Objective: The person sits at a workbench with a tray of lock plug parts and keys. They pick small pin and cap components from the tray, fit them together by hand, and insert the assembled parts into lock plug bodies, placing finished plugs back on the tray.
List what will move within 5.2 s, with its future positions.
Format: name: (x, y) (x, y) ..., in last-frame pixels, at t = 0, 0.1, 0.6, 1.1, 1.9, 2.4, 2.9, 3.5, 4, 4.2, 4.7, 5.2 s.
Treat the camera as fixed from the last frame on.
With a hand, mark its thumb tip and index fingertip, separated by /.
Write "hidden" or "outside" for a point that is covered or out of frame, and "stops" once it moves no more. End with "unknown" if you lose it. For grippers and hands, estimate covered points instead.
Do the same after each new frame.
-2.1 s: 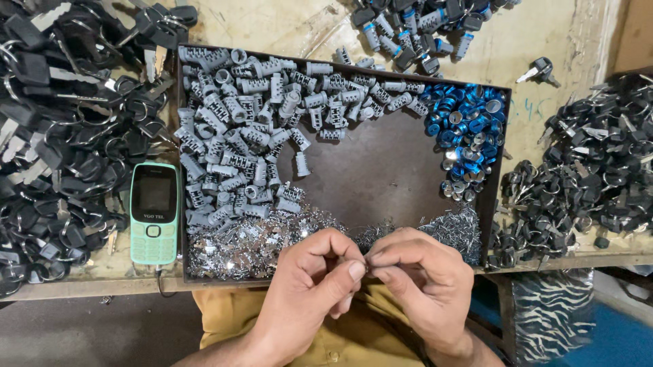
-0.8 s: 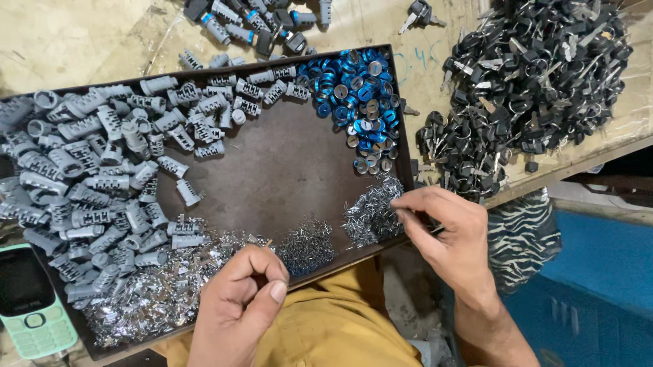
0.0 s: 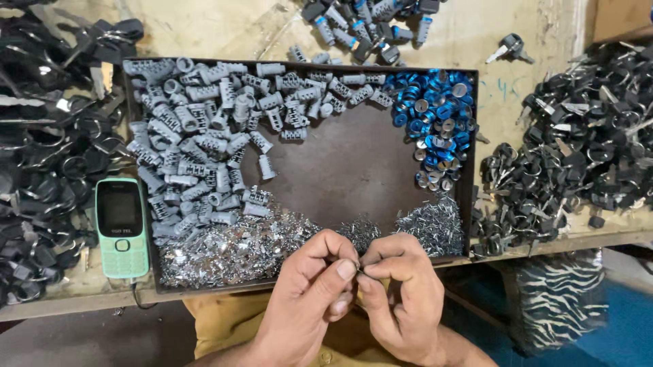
grey lock plug body: hidden hidden hidden hidden hidden hidden (312, 135) (341, 247) (337, 256) (337, 257) (342, 258) (350, 280)
tiny metal shutter and spring piece: (359, 269) (359, 270) (365, 264) (408, 263) (414, 260) hidden hidden (329, 249) (331, 254) hidden hidden hidden
left hand: (347, 264)/(350, 269) (348, 264)/(350, 269) (359, 262)/(356, 264) (403, 260)/(398, 264) (409, 256)/(403, 261) (355, 239)/(349, 247) (315, 239)/(311, 245) (325, 247)/(315, 254) (329, 260)/(313, 261) (331, 252)/(313, 255) (336, 272)/(333, 254) (349, 274)/(335, 291)
right hand: (359, 273)/(373, 267) (362, 273)/(376, 266) (370, 270)/(380, 264) (407, 270)/(424, 265) (418, 264)/(433, 248) (408, 188)/(417, 163) (318, 146)/(327, 133) (350, 249)/(342, 234) (344, 255)/(343, 240) (346, 255)/(347, 243) (343, 264)/(362, 256) (344, 271)/(371, 280)

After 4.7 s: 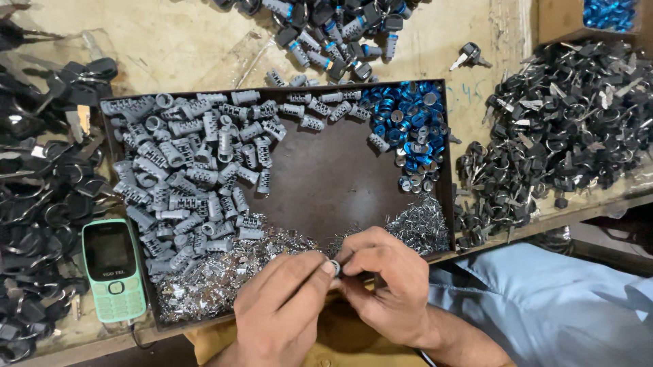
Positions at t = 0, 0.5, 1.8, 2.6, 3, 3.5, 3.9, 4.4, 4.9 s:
grey lock plug body: (334, 268) (344, 289) (337, 273) (295, 263) (287, 265) (281, 259) (259, 260) hidden hidden
blue metal cap: hidden hidden (347, 261) (300, 265) (290, 268) (286, 260) (264, 262) hidden hidden
pair of black-headed keys on a ring: hidden hidden hidden hidden (495, 146) (470, 190) (370, 270) (350, 279) (337, 281)
left hand: (329, 282)/(324, 266) (343, 284)/(332, 303) (338, 286)/(332, 275) (294, 272)/(299, 256) (299, 273)/(306, 254) (294, 262)/(297, 245) (277, 258)/(285, 251) (289, 265)/(290, 249) (285, 261)/(287, 248)
right hand: (335, 273)/(352, 264) (337, 280)/(363, 286) (358, 269)/(347, 250) (462, 190)/(480, 161) (492, 153)/(509, 144) (456, 194)/(464, 178) (347, 280)/(354, 262) (324, 286)/(331, 266) (331, 297)/(324, 257)

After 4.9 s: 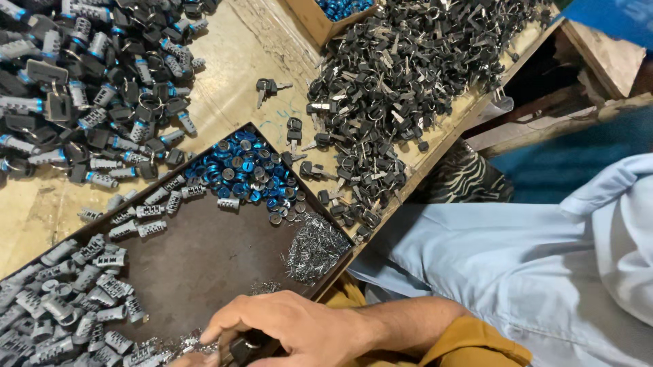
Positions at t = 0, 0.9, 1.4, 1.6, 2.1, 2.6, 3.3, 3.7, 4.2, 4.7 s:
grey lock plug body: hidden (229, 364) (216, 366) outside (249, 365) outside (157, 271) stops
blue metal cap: hidden (238, 353) (225, 357) outside (253, 364) outside (156, 263) stops
pair of black-headed keys on a ring: (245, 348) (260, 333) (246, 329) (232, 334) (262, 326) (266, 352) (162, 234) stops
tiny metal shutter and spring piece: hidden hidden hidden hidden hidden hidden hidden hidden outside (252, 358)
left hand: (237, 342)/(230, 330) (240, 353)/(221, 345) (219, 362)/(208, 354) outside/(231, 352) (242, 364)/(264, 352) outside outside outside outside (248, 362)/(245, 365)
right hand: (250, 365)/(227, 332) (265, 330)/(229, 306) (247, 324)/(214, 309) outside/(207, 350) outside/(249, 342) (266, 356)/(240, 335) (203, 301)/(163, 312) (190, 304)/(177, 304) outside/(254, 366) (267, 254)/(259, 239)

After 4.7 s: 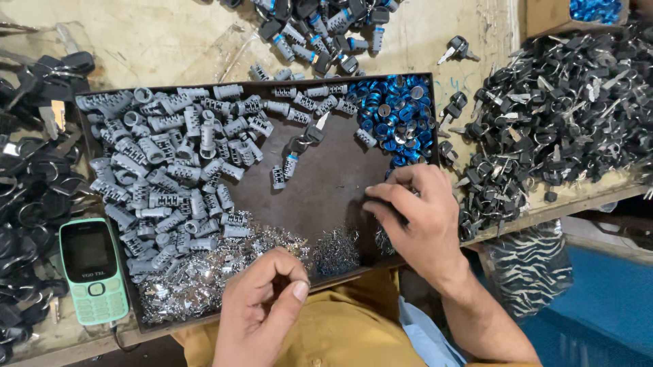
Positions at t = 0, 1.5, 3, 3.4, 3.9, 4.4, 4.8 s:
tiny metal shutter and spring piece: (308, 286) (341, 271) (336, 272) (335, 272) (334, 274) (319, 275) (330, 279)
left hand: (303, 288)/(300, 288) (335, 276)/(328, 275) (327, 275)/(320, 276) (330, 278)/(317, 277) (328, 282)/(319, 277) (313, 277)/(311, 279) (325, 280)/(321, 285)
right hand: (366, 209)/(373, 192) (355, 270)/(351, 267) (346, 271)/(345, 266) (343, 272)/(345, 265) (341, 273)/(346, 267) (391, 225)/(389, 213) (375, 218)/(378, 211)

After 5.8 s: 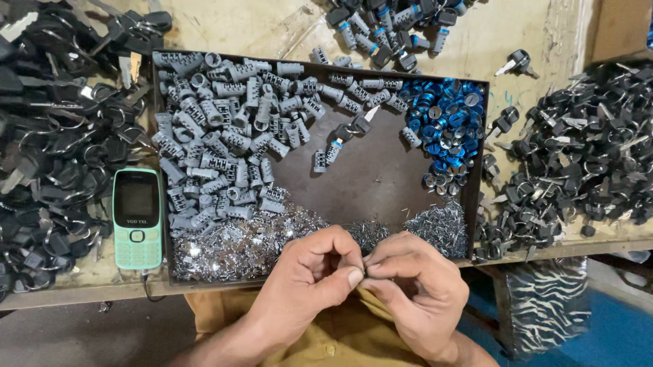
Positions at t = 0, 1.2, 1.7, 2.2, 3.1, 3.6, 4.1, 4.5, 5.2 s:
grey lock plug body: (319, 160) (319, 160) (336, 236) (341, 258) (327, 260) (336, 259) (345, 259) (352, 258) (329, 250)
blue metal cap: hidden hidden hidden hidden hidden hidden hidden (373, 253) (345, 249)
tiny metal shutter and spring piece: (364, 272) (344, 254) (335, 250) (332, 257) hidden hidden hidden hidden hidden
left hand: (360, 276)/(352, 275) (338, 256)/(337, 261) (331, 253)/(326, 257) (329, 263)/(320, 264) (325, 272)/(321, 269) (317, 273)/(319, 262) (329, 276)/(328, 266) (350, 268)/(345, 259) (350, 279)/(349, 236)
right hand: (368, 279)/(378, 270) (359, 212)/(361, 181) (353, 248)/(346, 223) (346, 258)/(341, 242) (337, 276)/(347, 249) (438, 132)/(434, 124) (422, 131)/(420, 122) (384, 249)/(375, 240) (339, 288)/(349, 258)

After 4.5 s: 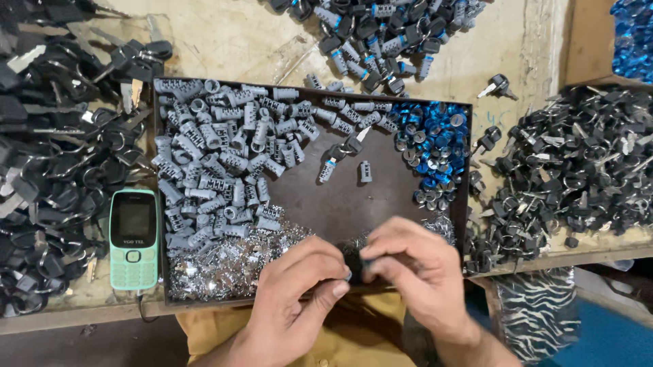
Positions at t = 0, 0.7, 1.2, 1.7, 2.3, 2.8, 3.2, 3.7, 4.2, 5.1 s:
grey lock plug body: (326, 171) (326, 171) (330, 170) (324, 289) hidden hidden hidden hidden hidden hidden
grey lock plug body: (346, 273) (323, 266) (308, 261) (308, 269) (322, 278) (317, 274) (335, 289) (340, 291) (331, 300) hidden
blue metal cap: (366, 267) (338, 264) (319, 262) (317, 269) (332, 276) (325, 279) (340, 290) (345, 293) (336, 301) hidden
pair of black-headed keys on a ring: (349, 146) (349, 146) (347, 141) (342, 284) (354, 274) (375, 266) (375, 270) (374, 272) (354, 292) hidden
left hand: (344, 283)/(339, 275) (344, 294)/(342, 251) (318, 268)/(319, 258) (315, 268)/(317, 254) (333, 287)/(333, 263) (316, 269)/(325, 270) (326, 280)/(341, 284) (329, 285)/(343, 291) (326, 300)/(328, 286) (297, 264)/(290, 254)
right hand: (377, 263)/(368, 254) (333, 303)/(343, 273) (360, 163)/(354, 139) (355, 280)/(348, 269) (352, 274)/(334, 241) (338, 307)/(340, 266) (330, 305)/(344, 271) (316, 321)/(348, 279) (351, 296)/(339, 259) (312, 258)/(296, 242)

